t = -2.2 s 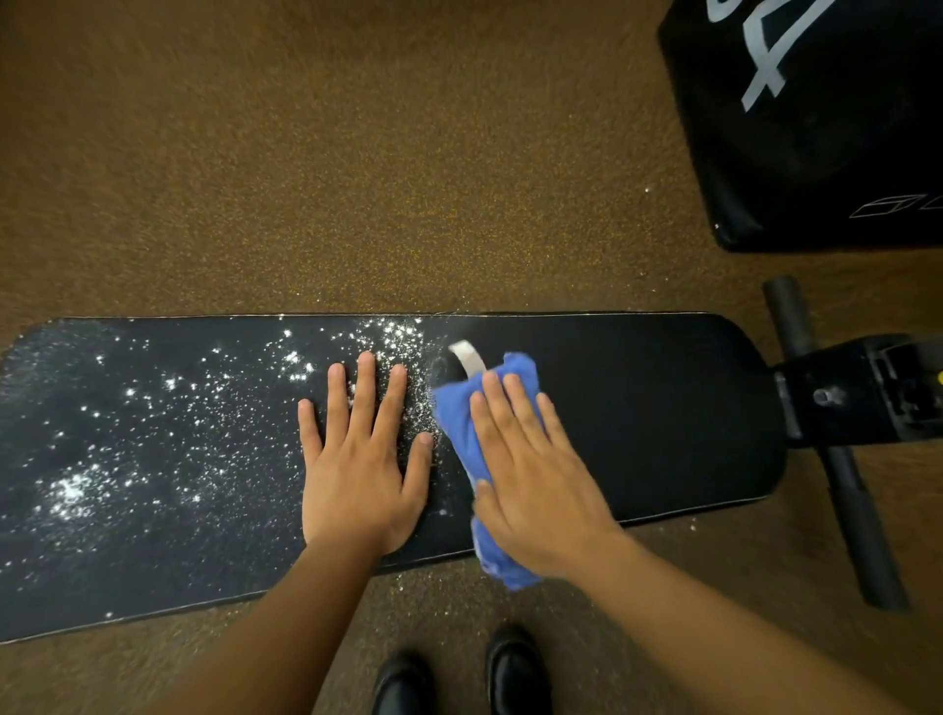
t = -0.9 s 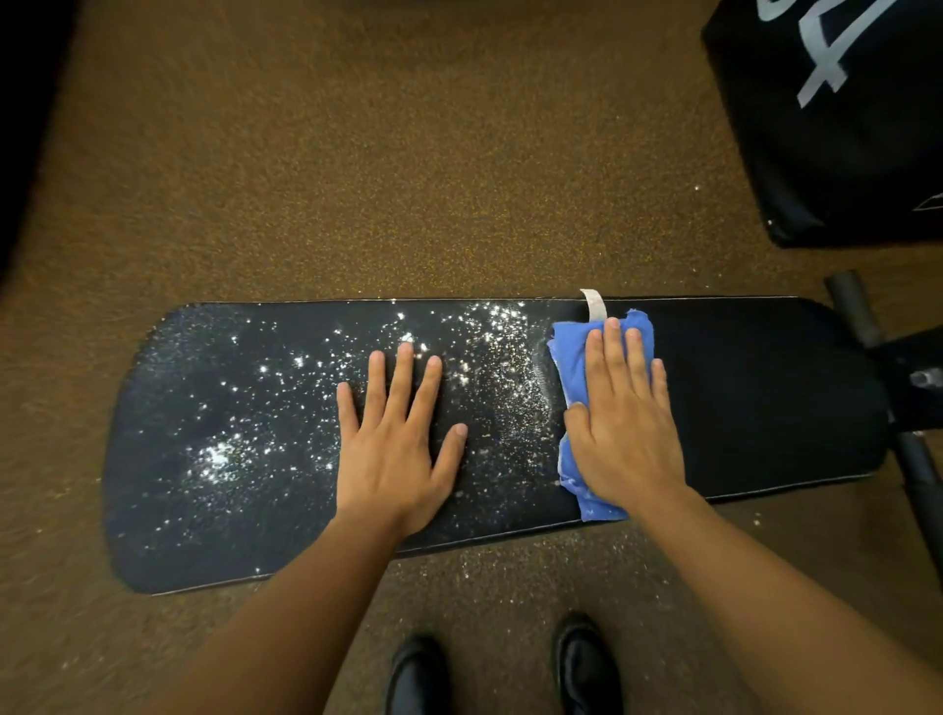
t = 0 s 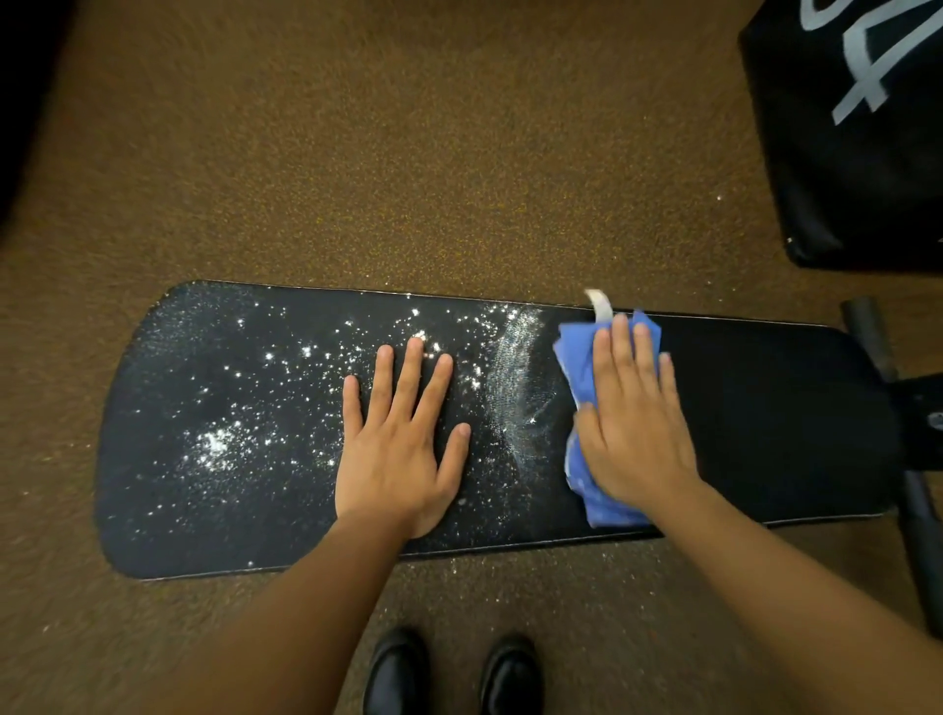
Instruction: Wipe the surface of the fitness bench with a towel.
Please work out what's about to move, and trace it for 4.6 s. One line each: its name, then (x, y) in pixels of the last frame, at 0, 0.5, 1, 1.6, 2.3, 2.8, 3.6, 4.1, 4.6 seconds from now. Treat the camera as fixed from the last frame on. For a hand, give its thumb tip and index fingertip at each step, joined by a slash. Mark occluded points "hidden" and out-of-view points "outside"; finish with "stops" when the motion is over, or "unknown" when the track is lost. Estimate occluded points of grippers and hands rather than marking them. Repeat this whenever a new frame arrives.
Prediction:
blue towel with white tag: (611, 419) (593, 421) (614, 417) (596, 374) (520, 464) (525, 463) (537, 364) (539, 374) (514, 377)
right hand: (589, 403)/(608, 334) (565, 404)/(592, 336) (588, 396)/(617, 331) (571, 347)/(618, 297) (502, 462)/(515, 385) (500, 460)/(518, 384) (515, 338)/(555, 284) (510, 356)/(547, 294) (484, 353)/(518, 298)

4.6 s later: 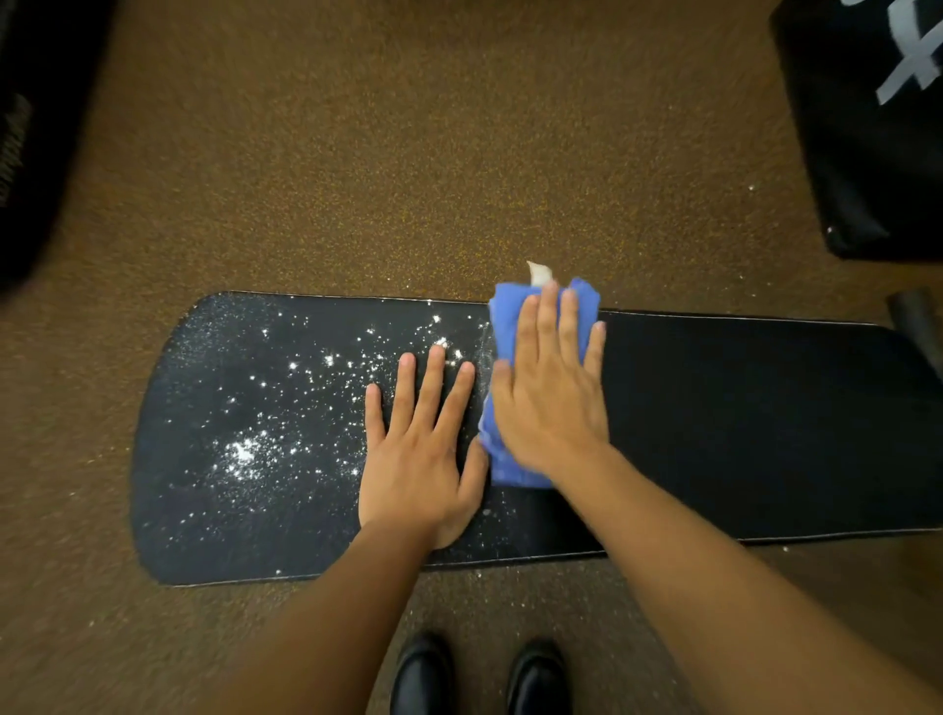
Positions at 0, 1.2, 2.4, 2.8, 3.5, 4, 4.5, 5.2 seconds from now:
blue towel with white tag: (538, 383) (595, 471) (591, 382) (603, 409) (549, 404) (542, 413) (540, 410) (500, 380)
left hand: (477, 435)/(461, 367) (476, 432)/(460, 363) (477, 431)/(462, 364) (477, 432)/(462, 365) (474, 433)/(460, 363) (430, 423)/(415, 353) (396, 414)/(376, 345) (392, 415)/(374, 347)
right hand: (507, 360)/(541, 302) (573, 468)/(589, 393) (566, 360)/(605, 298) (570, 391)/(602, 324) (522, 387)/(554, 319) (501, 391)/(540, 322) (507, 376)/(541, 318) (471, 350)/(506, 295)

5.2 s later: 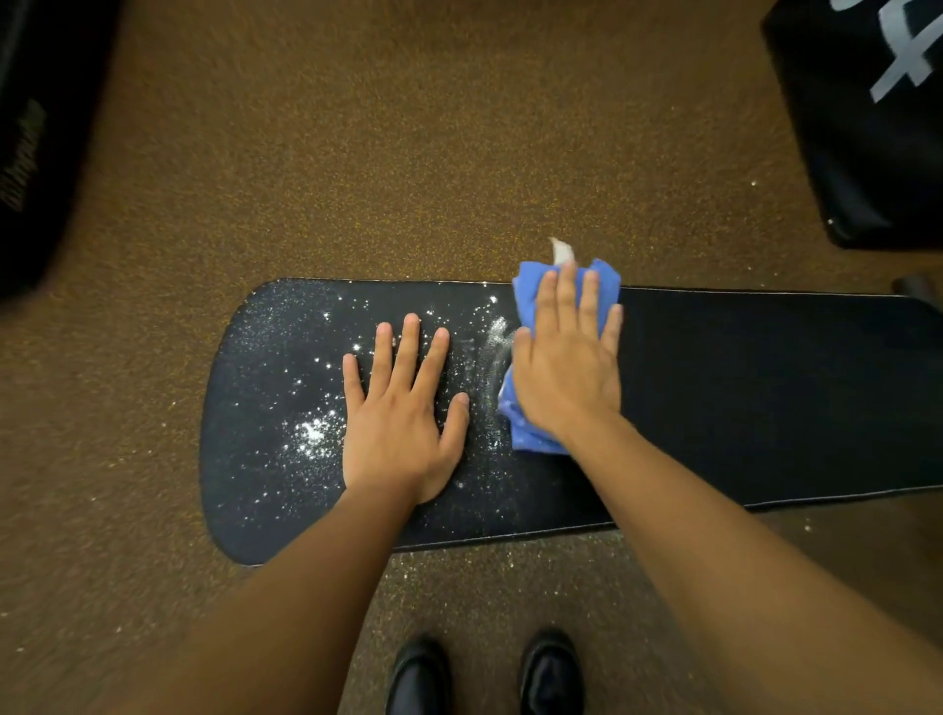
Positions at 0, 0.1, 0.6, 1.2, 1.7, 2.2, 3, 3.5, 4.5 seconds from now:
blue towel with white tag: (558, 357) (524, 431) (513, 430) (550, 472) (562, 456) (593, 444) (564, 398) (545, 426) (523, 464)
left hand: (460, 391)/(437, 327) (457, 391)/(436, 328) (448, 388)/(435, 328) (445, 389)/(435, 330) stops
right hand: (530, 328)/(561, 275) (496, 417)/(511, 352) (485, 413)/(503, 347) (526, 469)/(547, 401) (536, 449)/(558, 383) (543, 424)/(585, 358) (521, 385)/(550, 319) (513, 414)/(534, 346) (490, 463)/(506, 391)

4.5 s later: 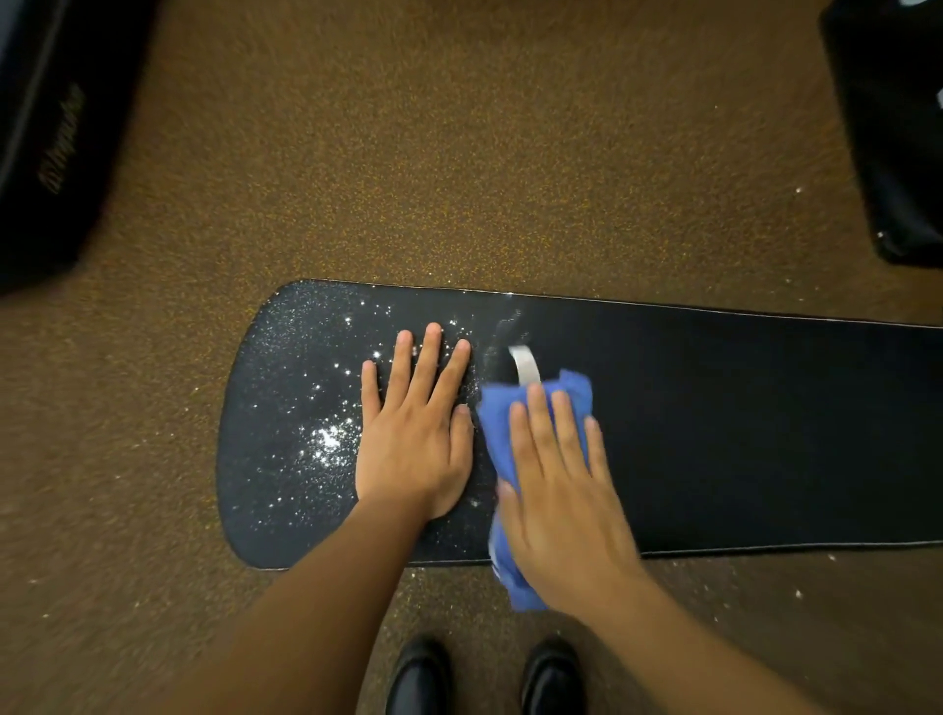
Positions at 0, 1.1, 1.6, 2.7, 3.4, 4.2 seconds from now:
blue towel with white tag: (541, 486) (617, 452) (571, 469) (518, 373) (450, 465) (509, 367)
left hand: (460, 403)/(457, 341) (459, 402)/(457, 342) (456, 403)/(454, 343) (380, 403)/(362, 339) (376, 404)/(364, 344) (370, 401)/(365, 343)
right hand: (507, 483)/(527, 409) (589, 433)/(610, 367) (542, 457)/(562, 386) (489, 347)/(528, 288) (425, 458)/(448, 382) (483, 341)/(530, 286)

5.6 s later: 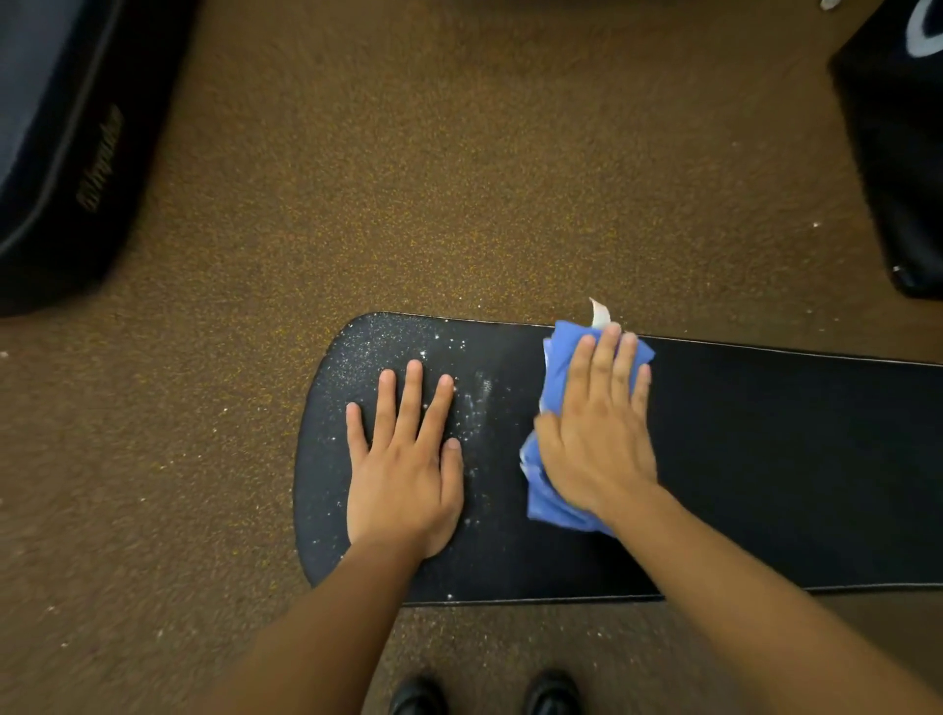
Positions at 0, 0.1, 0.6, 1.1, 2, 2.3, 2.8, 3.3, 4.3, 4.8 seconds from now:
blue towel with white tag: (585, 426) (557, 417) (524, 423) (543, 414) (584, 412) (554, 522) (584, 510) (597, 504) (577, 484) (598, 485)
right hand: (555, 406)/(599, 344) (519, 396)/(567, 334) (485, 409)/(531, 339) (500, 390)/(550, 334) (556, 385)/(603, 334) (532, 518)/(550, 442) (556, 496)/(572, 423) (571, 487)/(584, 416) (551, 468)/(558, 395) (572, 466)/(589, 397)

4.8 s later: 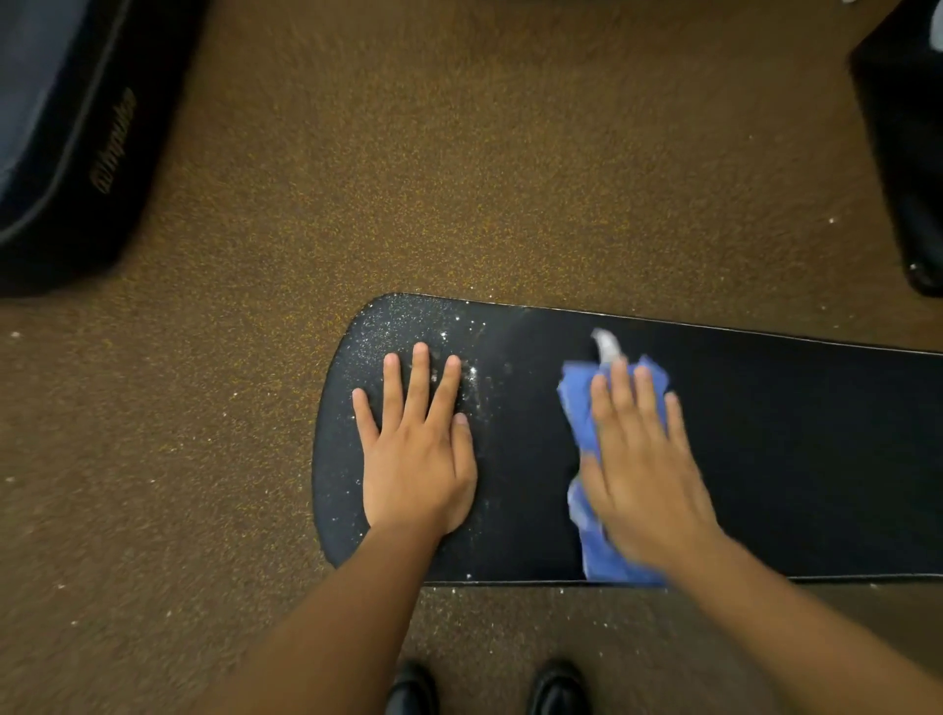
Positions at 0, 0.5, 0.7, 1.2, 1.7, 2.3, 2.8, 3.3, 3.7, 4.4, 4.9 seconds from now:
blue towel with white tag: (619, 469) (590, 448) (548, 385) (516, 378) (497, 382) (479, 476) (474, 481) (487, 481) (460, 431) (516, 488) (489, 490)
left hand: (458, 412)/(448, 357) (439, 425)/(427, 362) (400, 413)/(381, 350) (402, 411)/(384, 347) (400, 408)/(386, 347) (399, 409)/(386, 347) (396, 409)/(389, 349) stops
right hand: (593, 449)/(610, 382) (562, 428)/(580, 361) (522, 358)/(560, 301) (483, 352)/(524, 298) (466, 357)/(504, 299) (446, 469)/(466, 395) (447, 473)/(456, 398) (461, 474)/(470, 402) (427, 417)/(451, 353) (495, 473)/(508, 401) (470, 481)/(479, 405)

